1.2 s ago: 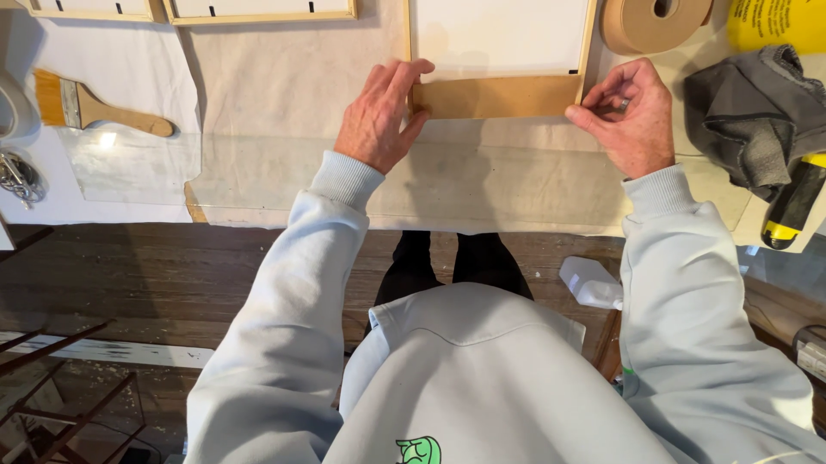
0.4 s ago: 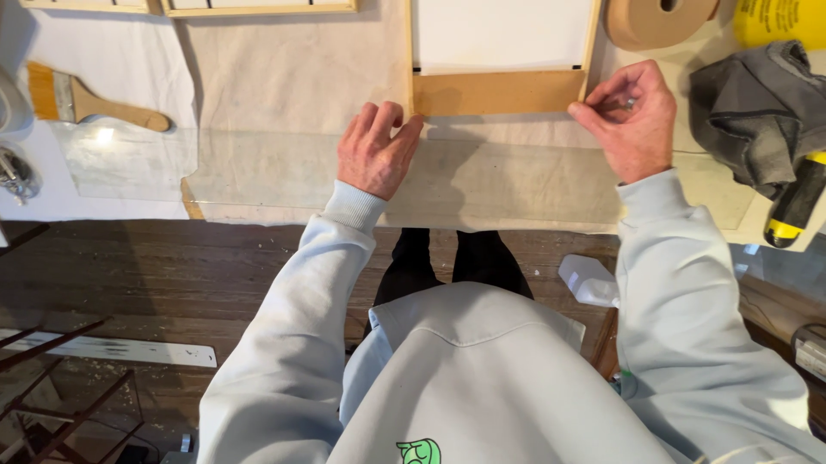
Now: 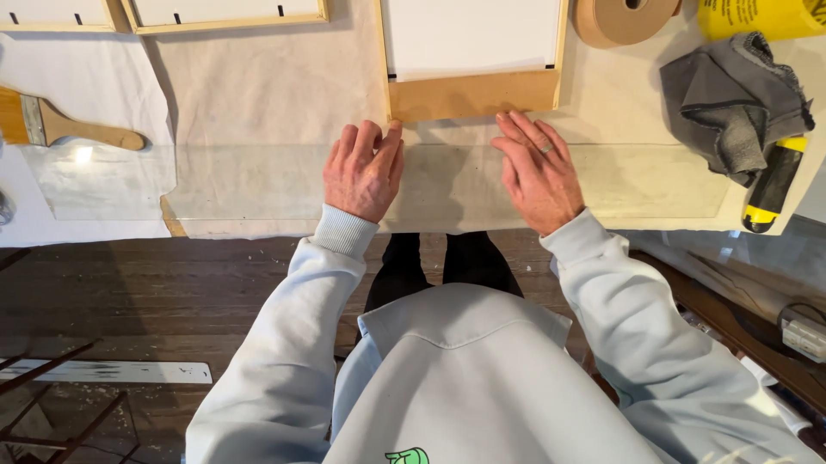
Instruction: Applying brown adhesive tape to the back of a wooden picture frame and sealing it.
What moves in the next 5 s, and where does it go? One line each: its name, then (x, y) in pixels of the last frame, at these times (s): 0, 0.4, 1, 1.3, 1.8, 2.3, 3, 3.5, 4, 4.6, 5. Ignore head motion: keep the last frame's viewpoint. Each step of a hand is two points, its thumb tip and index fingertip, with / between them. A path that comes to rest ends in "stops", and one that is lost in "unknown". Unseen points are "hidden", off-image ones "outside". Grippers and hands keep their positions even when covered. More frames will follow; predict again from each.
strip of brown paper tape: (472, 95) (469, 91) (478, 98) (478, 98) (478, 98) (477, 88) (471, 83) (470, 87) (480, 93) (493, 98) (492, 96)
left hand: (399, 138)/(398, 125) (394, 137)/(394, 119) (417, 210)/(406, 210) (379, 243)/(374, 236) (452, 254)/(435, 229) (426, 159)/(398, 114) (428, 157)/(401, 112) (414, 158)/(401, 112) (408, 127)/(404, 111) (417, 120)/(414, 120) (418, 120)/(416, 121)
right hand: (505, 151)/(496, 139) (454, 160)/(444, 136) (581, 195)/(594, 201) (546, 247)/(558, 230) (511, 244)/(520, 228) (539, 104)/(543, 104) (500, 102)/(498, 99) (431, 110)/(427, 108) (422, 119)/(419, 117) (543, 116)/(547, 104) (442, 114)/(438, 114)

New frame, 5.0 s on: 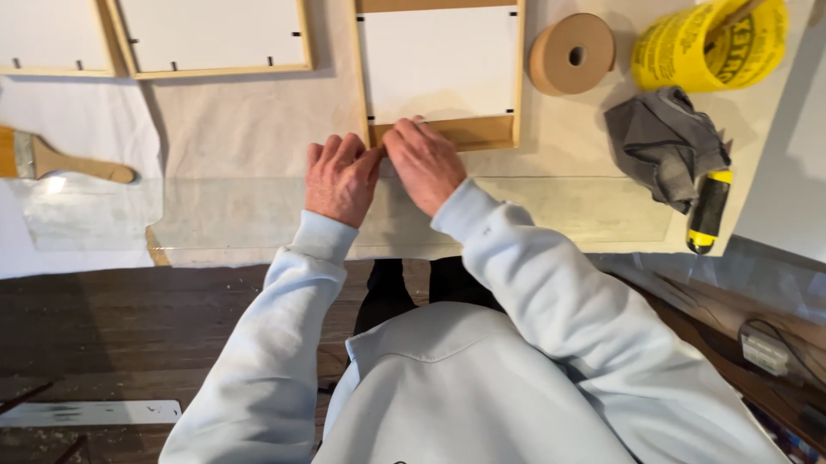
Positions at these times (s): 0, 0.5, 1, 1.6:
right hand: (402, 149)/(398, 148) (500, 157)/(498, 146) (403, 154)/(395, 151) (507, 158)/(502, 145)

